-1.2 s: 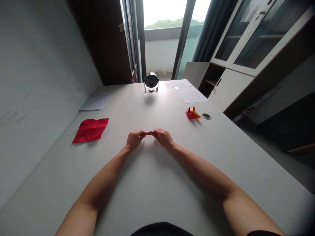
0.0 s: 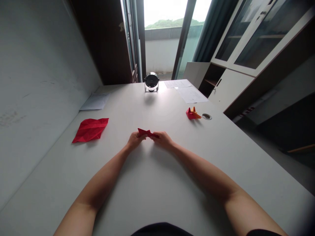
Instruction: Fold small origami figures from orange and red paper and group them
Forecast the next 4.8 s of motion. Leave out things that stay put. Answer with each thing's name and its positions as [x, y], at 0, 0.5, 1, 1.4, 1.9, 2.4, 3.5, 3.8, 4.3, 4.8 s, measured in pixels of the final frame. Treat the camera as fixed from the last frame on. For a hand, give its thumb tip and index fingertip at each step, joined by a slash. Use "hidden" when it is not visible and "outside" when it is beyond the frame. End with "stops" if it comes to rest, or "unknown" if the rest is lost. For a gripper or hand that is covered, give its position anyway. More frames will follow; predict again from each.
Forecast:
red origami boat: [147, 134] [146, 132] [148, 132] [147, 133] [147, 130] [147, 130] [189, 116] stops
red paper sheet: [91, 130] [91, 130] [91, 130] [91, 130] [91, 130] [91, 130] [91, 130] [91, 130] [91, 130] [110, 125]
left hand: [147, 135]/[147, 137] [142, 129]/[146, 136] [145, 132]/[145, 132] [140, 128]/[143, 133] [141, 129]/[142, 131] [141, 129]/[142, 130] [141, 130]/[143, 129] [141, 131]/[143, 129] [121, 125]/[121, 124] [125, 128]/[123, 125]
right hand: [151, 137]/[153, 140] [152, 135]/[152, 137] [153, 133]/[153, 135] [153, 134]/[153, 135] [156, 131]/[154, 131] [156, 131]/[154, 132] [193, 120]/[195, 121] [195, 120]/[198, 119] [193, 117]/[193, 117] [176, 120]/[176, 120]

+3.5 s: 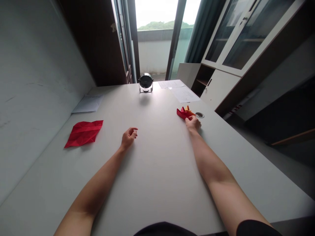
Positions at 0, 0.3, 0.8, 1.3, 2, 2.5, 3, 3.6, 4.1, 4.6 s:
red paper sheet: [85, 133] [85, 133] [85, 133] [104, 128] [138, 131] [142, 134] [144, 135] stops
left hand: [136, 131]/[138, 130] [137, 132]/[139, 130] [116, 127]/[116, 126] [120, 130]/[119, 127] [137, 139]/[135, 128] [140, 141]/[137, 128] [134, 137]/[135, 127] [135, 131]/[136, 129] [142, 140]/[144, 135] [141, 139]/[142, 131]
right hand: [186, 119]/[188, 120] [188, 119]/[191, 118] [186, 116]/[186, 116] [171, 119]/[171, 120] [154, 128]/[152, 129] [150, 140]/[148, 129] [152, 135]/[152, 132] [156, 128]/[156, 125] [157, 130]/[155, 128] [149, 136]/[145, 130]

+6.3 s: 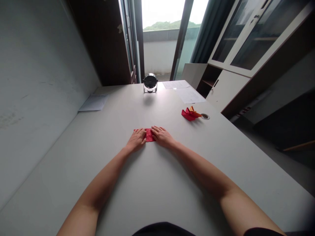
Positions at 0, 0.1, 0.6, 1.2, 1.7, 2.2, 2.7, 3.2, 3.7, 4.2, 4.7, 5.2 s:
left hand: [145, 138]/[148, 134] [146, 139]/[149, 134] [148, 142]/[150, 134] [149, 141]/[148, 132] [144, 138]/[140, 129] [142, 137]/[139, 129] [140, 136]/[135, 128] [139, 137]/[145, 132] [142, 138]/[147, 132] [145, 138]/[147, 134] [145, 137]/[148, 135] [140, 135]/[141, 131]
right hand: [153, 136]/[150, 130] [153, 135]/[150, 131] [152, 135]/[150, 132] [153, 135]/[153, 132] [156, 135]/[158, 132] [159, 133]/[162, 133] [160, 131]/[161, 129] [151, 138]/[148, 133] [152, 139]/[147, 134] stops

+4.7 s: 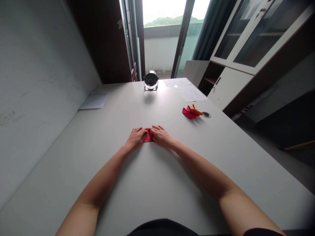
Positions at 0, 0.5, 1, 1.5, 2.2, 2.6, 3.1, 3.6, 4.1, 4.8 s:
left hand: [146, 135]/[149, 133] [140, 133]/[142, 130] [146, 137]/[148, 132] [144, 136]/[147, 132] [142, 134]/[142, 129] [140, 134]/[138, 128] [141, 136]/[139, 127] [137, 133]/[136, 127] [139, 134]/[139, 126] [146, 139]/[148, 132]
right hand: [154, 137]/[150, 135] [154, 136]/[149, 134] [151, 137]/[148, 134] [151, 136]/[149, 135] [154, 137]/[156, 136] [156, 134]/[158, 133] [147, 143]/[145, 134] [148, 141]/[145, 133] [149, 140]/[145, 136] [150, 138]/[147, 133]

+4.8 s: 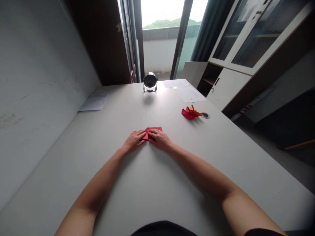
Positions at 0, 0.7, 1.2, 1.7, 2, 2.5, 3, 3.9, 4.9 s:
left hand: [145, 140]/[148, 133] [147, 142]/[148, 133] [146, 140]/[150, 134] [144, 139]/[144, 132] [143, 139]/[144, 133] [138, 131]/[138, 131] [134, 134]/[139, 131] [144, 138]/[145, 136] [142, 137]/[144, 129]
right hand: [149, 139]/[147, 134] [157, 131]/[158, 124] [155, 133]/[155, 125] [153, 137]/[152, 127] [156, 133]/[154, 126] [156, 131]/[155, 130] [151, 141]/[145, 140] [154, 133]/[155, 132] [151, 139]/[146, 137]

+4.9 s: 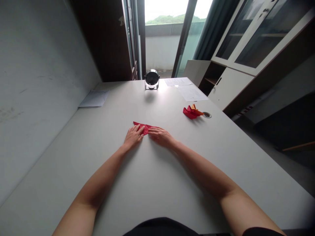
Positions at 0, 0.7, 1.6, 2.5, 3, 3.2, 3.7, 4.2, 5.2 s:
red paper sheet: [146, 128] [146, 128] [146, 128] [143, 129] [144, 130] [144, 131] [146, 133] [145, 136] [148, 126]
left hand: [143, 134]/[145, 127] [144, 134]/[145, 129] [144, 135]/[145, 129] [137, 131]/[132, 124] [135, 129]/[133, 125] [135, 128]/[135, 127] [137, 127]/[137, 127] [136, 126]/[136, 129] [144, 130]/[145, 132]
right hand: [152, 137]/[147, 134] [152, 136]/[147, 132] [155, 131]/[152, 128] [150, 139]/[146, 132] [152, 137]/[148, 132] [152, 136]/[148, 134] [152, 133]/[151, 126] [151, 136]/[152, 137] [155, 130]/[155, 132]

